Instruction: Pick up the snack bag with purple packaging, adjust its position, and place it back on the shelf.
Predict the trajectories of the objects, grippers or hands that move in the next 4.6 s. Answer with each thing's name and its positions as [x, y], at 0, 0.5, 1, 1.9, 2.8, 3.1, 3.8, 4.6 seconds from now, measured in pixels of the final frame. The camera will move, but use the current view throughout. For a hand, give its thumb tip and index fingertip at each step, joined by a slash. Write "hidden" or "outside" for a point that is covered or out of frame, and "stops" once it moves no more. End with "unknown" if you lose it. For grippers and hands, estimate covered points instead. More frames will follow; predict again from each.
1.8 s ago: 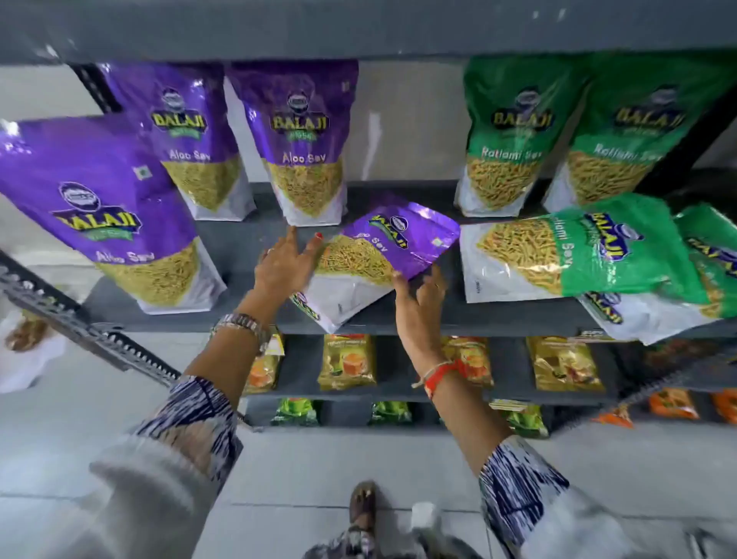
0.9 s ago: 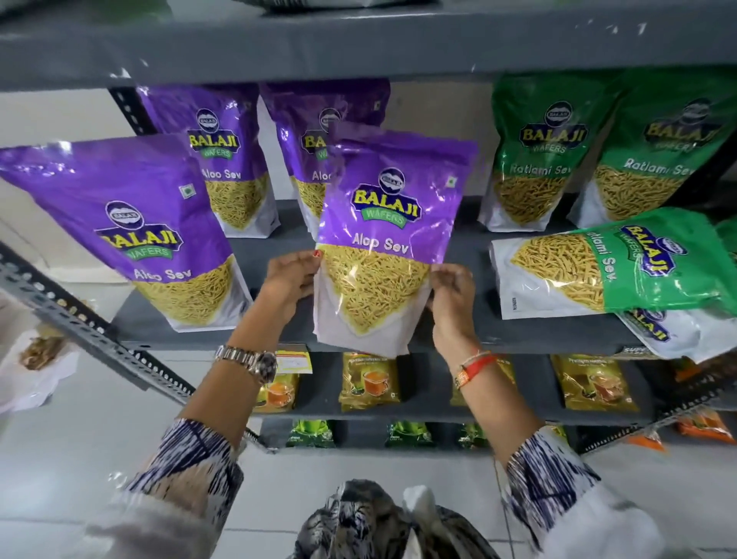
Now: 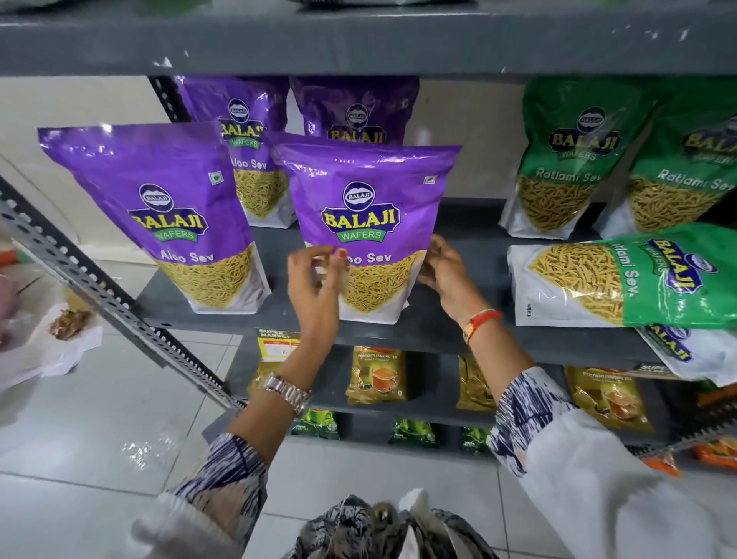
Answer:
purple Balaji Aloo Sev bag: [365, 231] [352, 206] [356, 208] [375, 218] [360, 234] [356, 222] [329, 224] [348, 231]
left hand: [340, 252]/[330, 250] [372, 246]/[349, 209] [346, 234]/[352, 232] [332, 211]/[340, 210] [287, 236]/[289, 250] [292, 222]/[295, 224] [277, 238]/[261, 223] [578, 217]/[578, 212]
right hand: [420, 242]/[410, 238] [379, 273]/[386, 267] [377, 240]/[390, 225] [421, 263]/[419, 261] [438, 259]/[433, 256] [415, 247]/[410, 249] [379, 252]/[376, 250] [631, 326]/[624, 330]

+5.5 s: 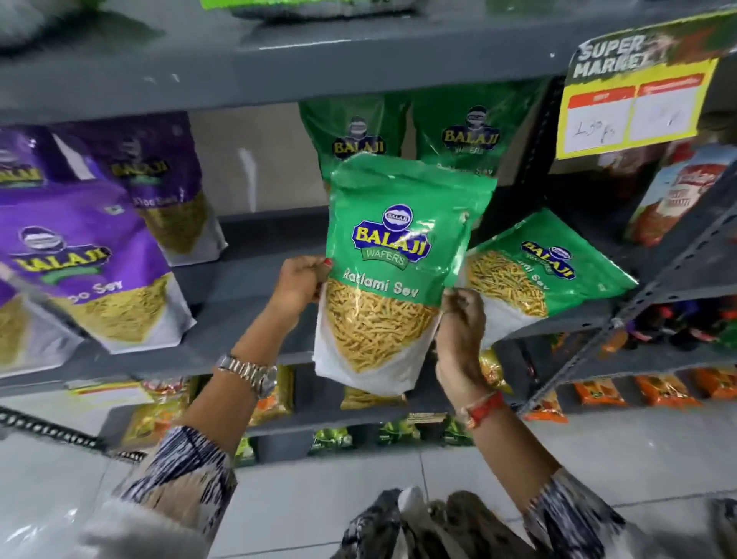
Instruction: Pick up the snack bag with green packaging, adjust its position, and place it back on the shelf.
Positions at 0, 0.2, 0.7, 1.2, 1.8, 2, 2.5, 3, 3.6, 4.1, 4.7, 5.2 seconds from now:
green Balaji Ratlami Sev bag: [389, 274] [381, 268] [361, 238] [359, 228] [353, 223] stops
green Balaji Ratlami Sev bag: [536, 277] [536, 277] [536, 277] [536, 277] [513, 281] [506, 287] [499, 288] [517, 263] [520, 220] [505, 221] [520, 227] [529, 224]
left hand: [328, 265]/[338, 268] [306, 268]/[316, 268] [286, 253]/[298, 256] [301, 243]/[309, 244] [443, 277]/[444, 277] [482, 248]/[482, 241] [484, 250]/[481, 251] [455, 259]/[460, 277] [457, 237]/[462, 235] [465, 251]/[463, 239] [475, 267]/[462, 249] [307, 262]/[294, 257]
right hand: [447, 294]/[448, 289] [447, 280]/[445, 279] [432, 248]/[428, 248] [416, 235]/[412, 231] [540, 294]/[552, 295] [538, 310]/[537, 314] [565, 313]/[559, 314] [611, 288]/[617, 297] [597, 236]/[597, 237] [567, 233]/[548, 231] [589, 249]/[563, 246] [407, 275]/[418, 263]

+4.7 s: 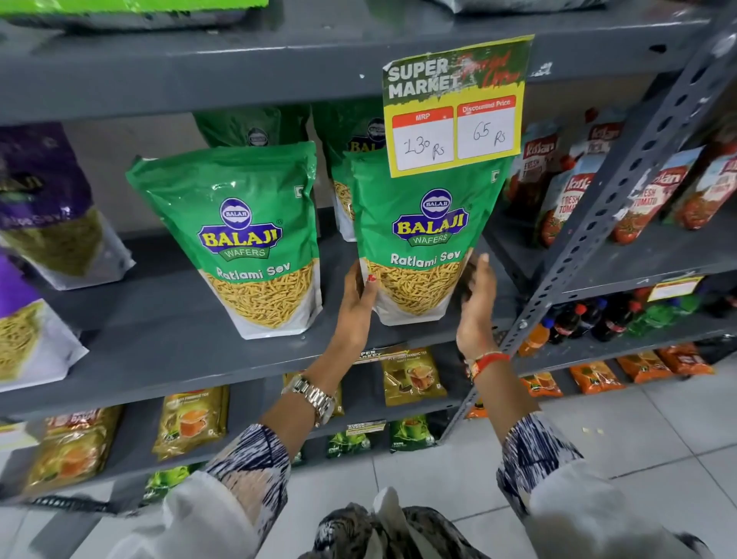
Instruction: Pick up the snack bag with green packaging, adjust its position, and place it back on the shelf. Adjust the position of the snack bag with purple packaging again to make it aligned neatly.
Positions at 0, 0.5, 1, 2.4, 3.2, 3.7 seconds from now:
purple Balaji Aloo Sev bag: [29, 328] [29, 328] [29, 328] outside outside outside
green Balaji Ratlami Sev bag: [245, 240] [245, 240] [264, 248] outside stops
left hand: [374, 279]/[366, 261] [200, 281]/[191, 276] [233, 280]/[234, 270] outside outside outside
right hand: [479, 257]/[462, 253] [305, 290]/[325, 276] [302, 277]/[324, 271] outside/[22, 309] outside outside

